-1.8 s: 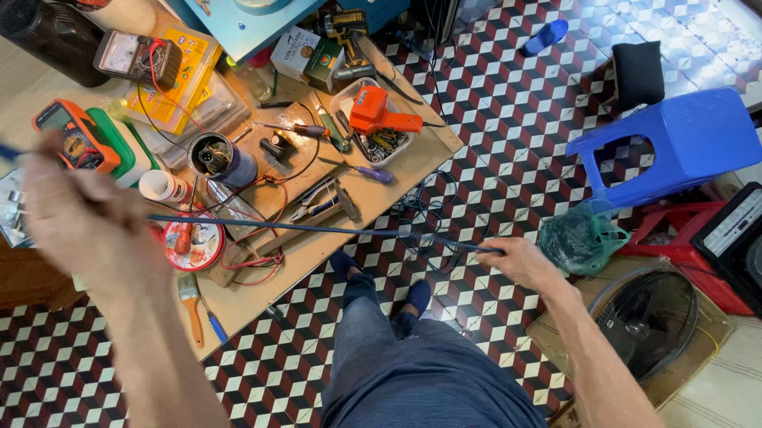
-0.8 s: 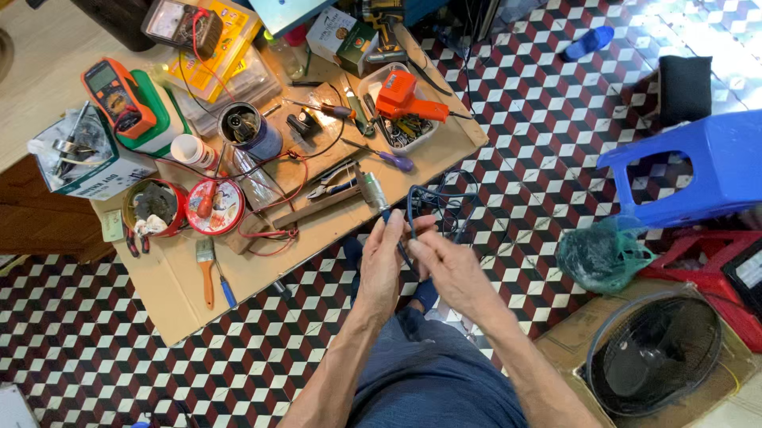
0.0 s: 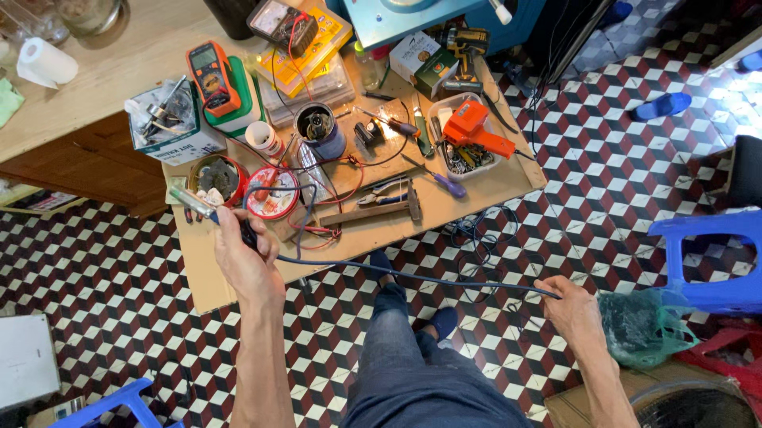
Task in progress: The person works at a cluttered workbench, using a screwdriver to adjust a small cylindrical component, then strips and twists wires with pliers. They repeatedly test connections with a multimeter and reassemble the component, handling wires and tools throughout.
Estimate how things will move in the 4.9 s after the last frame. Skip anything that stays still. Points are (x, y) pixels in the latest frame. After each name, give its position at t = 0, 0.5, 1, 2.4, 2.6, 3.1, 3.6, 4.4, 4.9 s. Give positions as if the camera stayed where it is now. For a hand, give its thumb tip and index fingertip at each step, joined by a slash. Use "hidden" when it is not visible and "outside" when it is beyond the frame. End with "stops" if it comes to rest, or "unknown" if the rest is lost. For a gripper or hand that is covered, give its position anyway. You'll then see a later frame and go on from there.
blue audio cable with metal connector: (363, 266) (387, 245) (435, 246) (415, 213) (415, 209) (418, 203) (398, 177) (398, 137) (407, 133)
left hand: (217, 213)/(243, 218) (318, 214)/(339, 214) (401, 211)/(416, 205) (366, 153)/(397, 161) (367, 149)/(393, 159) (372, 149)/(394, 157) (377, 158)/(399, 168) (386, 156)/(381, 138) (394, 138)/(401, 142)
right hand: (539, 285)/(541, 285) (511, 265)/(493, 250) (481, 257)/(470, 237) (505, 245)/(499, 246) (488, 246)/(485, 258) (467, 263)/(470, 274) (394, 196)/(397, 202) (392, 131)/(396, 135) (415, 122)/(416, 136)

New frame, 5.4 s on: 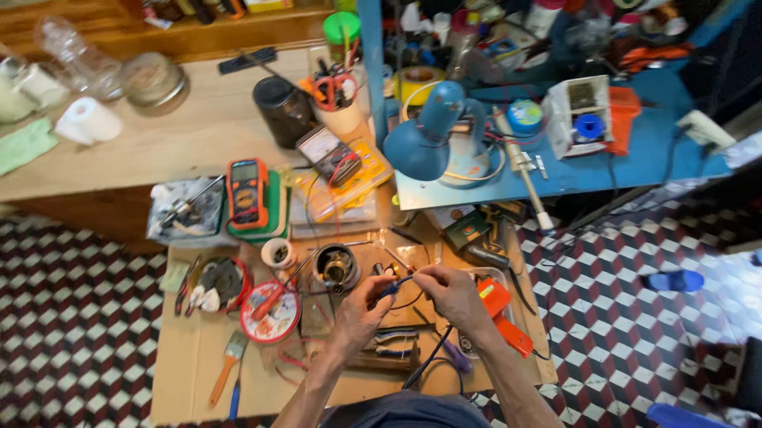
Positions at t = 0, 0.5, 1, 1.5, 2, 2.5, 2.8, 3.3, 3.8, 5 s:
blue audio cable with metal connector: (400, 283) (395, 263) (405, 252) (405, 257) (420, 272) (386, 295) (372, 295) (337, 312) (342, 319) (361, 270)
black microphone: (336, 275) (336, 275) (336, 275) (336, 275) (336, 275) (336, 275) (336, 275) (322, 272) (344, 237) (373, 231)
left hand: (392, 295)/(393, 281) (394, 266)/(389, 257) (402, 261)/(397, 247) (404, 263)/(399, 257) (422, 279)/(418, 273) (373, 313)/(370, 308) (351, 311)/(345, 308) (326, 312)/(320, 311) (331, 309)/(318, 319) (337, 282)/(340, 282)
right hand: (417, 276)/(415, 281) (407, 263)/(403, 264) (414, 248)/(411, 249) (416, 253)/(413, 260) (436, 263)/(430, 269) (383, 273)/(380, 270) (344, 254)/(344, 251) (352, 304)/(337, 276) (368, 251)/(370, 246) (386, 243)/(388, 237)

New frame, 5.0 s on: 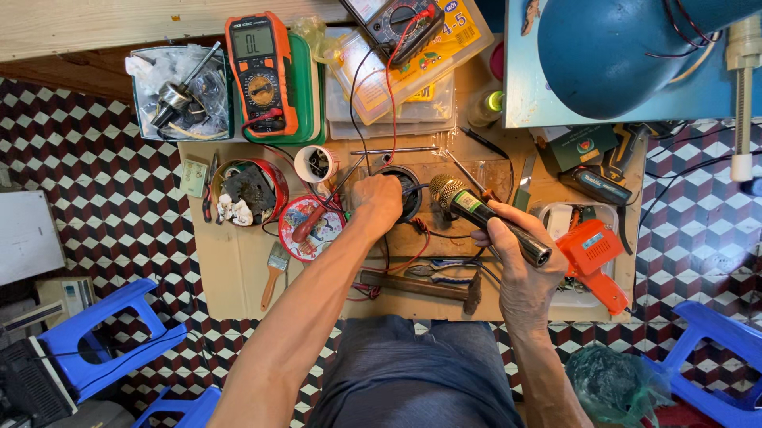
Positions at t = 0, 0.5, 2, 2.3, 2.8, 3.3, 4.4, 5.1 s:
blue audio cable with metal connector: (419, 188) (419, 170) (396, 210) (403, 214) (416, 250) (476, 321) (530, 287) (530, 254)
black microphone: (488, 219) (490, 221) (423, 229) (408, 235) (392, 213) stops
thin cream-coloured stick: hidden hidden (384, 189) (389, 184) (414, 202) (480, 266) hidden hidden
left hand: (387, 201)/(389, 199) (391, 201)/(380, 212) (374, 215)/(364, 189) (380, 209)/(371, 182) (393, 233)/(386, 212) (455, 301)/(449, 278) (518, 292)/(523, 264) (514, 221)/(521, 231)
right hand: (496, 225)/(496, 206) (499, 225)/(498, 206) (416, 245)/(421, 224) (394, 251)/(392, 230) (425, 284)/(423, 242) (503, 246)/(485, 236) (540, 294)/(526, 296) (549, 276)/(554, 248)

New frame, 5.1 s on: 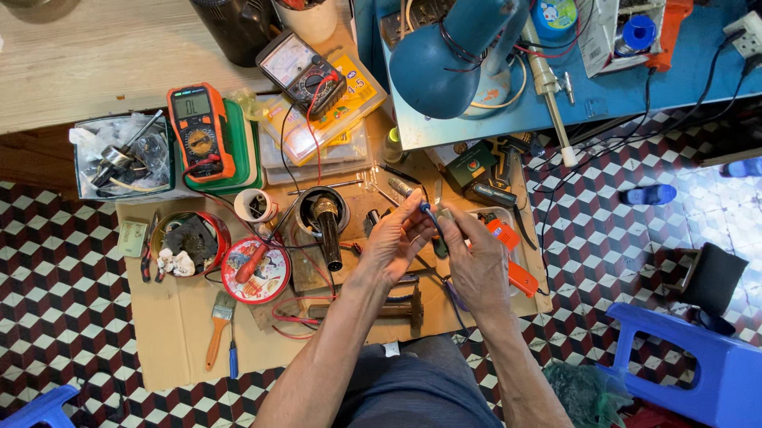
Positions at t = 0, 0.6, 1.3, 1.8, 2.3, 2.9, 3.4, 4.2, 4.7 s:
blue audio cable with metal connector: (431, 216) (428, 172) (430, 165) (431, 164) (429, 167) (434, 170) (432, 180) (395, 271) (386, 242)
thin cream-coloured stick: hidden hidden hidden hidden hidden hidden (435, 167) (468, 188) (439, 222)
left hand: (414, 194)/(425, 204) (410, 148)/(413, 157) (410, 139)/(415, 146) (414, 136)/(419, 143) (411, 143)/(415, 155) (428, 144)/(418, 150) (410, 152)/(405, 153) (386, 230)/(379, 226) (419, 235)/(408, 223)
right hand: (443, 224)/(446, 207) (435, 160)/(430, 158) (439, 155)/(432, 154) (444, 158)/(432, 156) (440, 161)/(437, 156) (441, 163)/(438, 157) (470, 171)/(457, 168) (489, 183)/(487, 188) (462, 207)/(467, 210)

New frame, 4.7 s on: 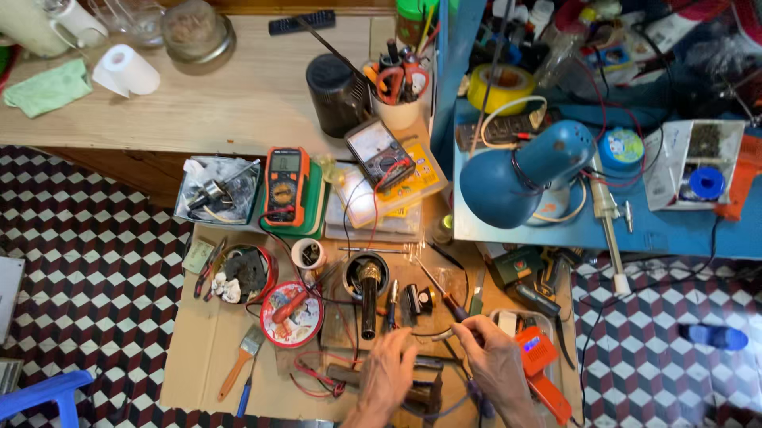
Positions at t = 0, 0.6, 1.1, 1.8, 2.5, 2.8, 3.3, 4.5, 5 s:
thin cream-coloured stick: (433, 336) hidden hidden hidden (349, 306) (368, 316) (399, 332) (402, 302) (387, 291)
red-handled scissors: (401, 83) (401, 83) (399, 98) (396, 81) (373, 275) (352, 362) outside (472, 367) (437, 370)
left hand: (411, 344)/(404, 327) (348, 304)/(358, 298) (292, 245)/(312, 249) (296, 248)/(316, 262) (333, 283)/(347, 283) (354, 320)/(364, 309) (385, 321)/(396, 320) (399, 306)/(402, 306) (384, 294)/(386, 295)
right hand: (458, 329)/(463, 332) (375, 252)/(375, 245) (403, 105)/(405, 84) (408, 62)/(410, 61) (410, 318)/(413, 300) outside/(387, 401) (430, 420)/(436, 424) (446, 377)/(460, 384) (416, 366)/(434, 375)

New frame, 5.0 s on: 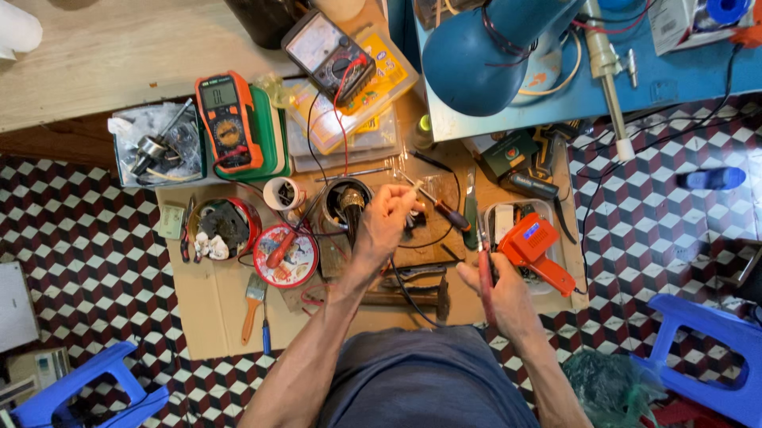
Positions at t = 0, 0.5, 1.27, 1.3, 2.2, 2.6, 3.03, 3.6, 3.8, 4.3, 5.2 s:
thin cream-coloured stick: (412, 191) (421, 266) (407, 245) (408, 247) (413, 249) (411, 255) (410, 255) hidden hidden hidden (336, 184)
red-handled scissors: (485, 267) (508, 253) (442, 293) (442, 293) (444, 289) (446, 287) (444, 287) (447, 291) (449, 301) (450, 301) (447, 259)
left hand: (410, 195)/(411, 196) (419, 262)/(420, 259) (405, 252)/(406, 250) (406, 252)/(407, 249) (414, 254)/(413, 250) (415, 252)/(406, 237) (422, 256)/(417, 246) (426, 257)/(424, 253) (432, 259)/(432, 255) (434, 259)/(435, 258) (314, 152)/(331, 157)
right hand: (460, 268)/(481, 272) (484, 258)/(497, 265) (430, 314)/(454, 312) (429, 315)/(452, 310) (429, 311)/(453, 312) (430, 309)/(454, 302) (438, 305)/(465, 296) (439, 308)/(462, 296) (437, 322)/(465, 304) (440, 320)/(465, 317) (428, 282)/(461, 264)

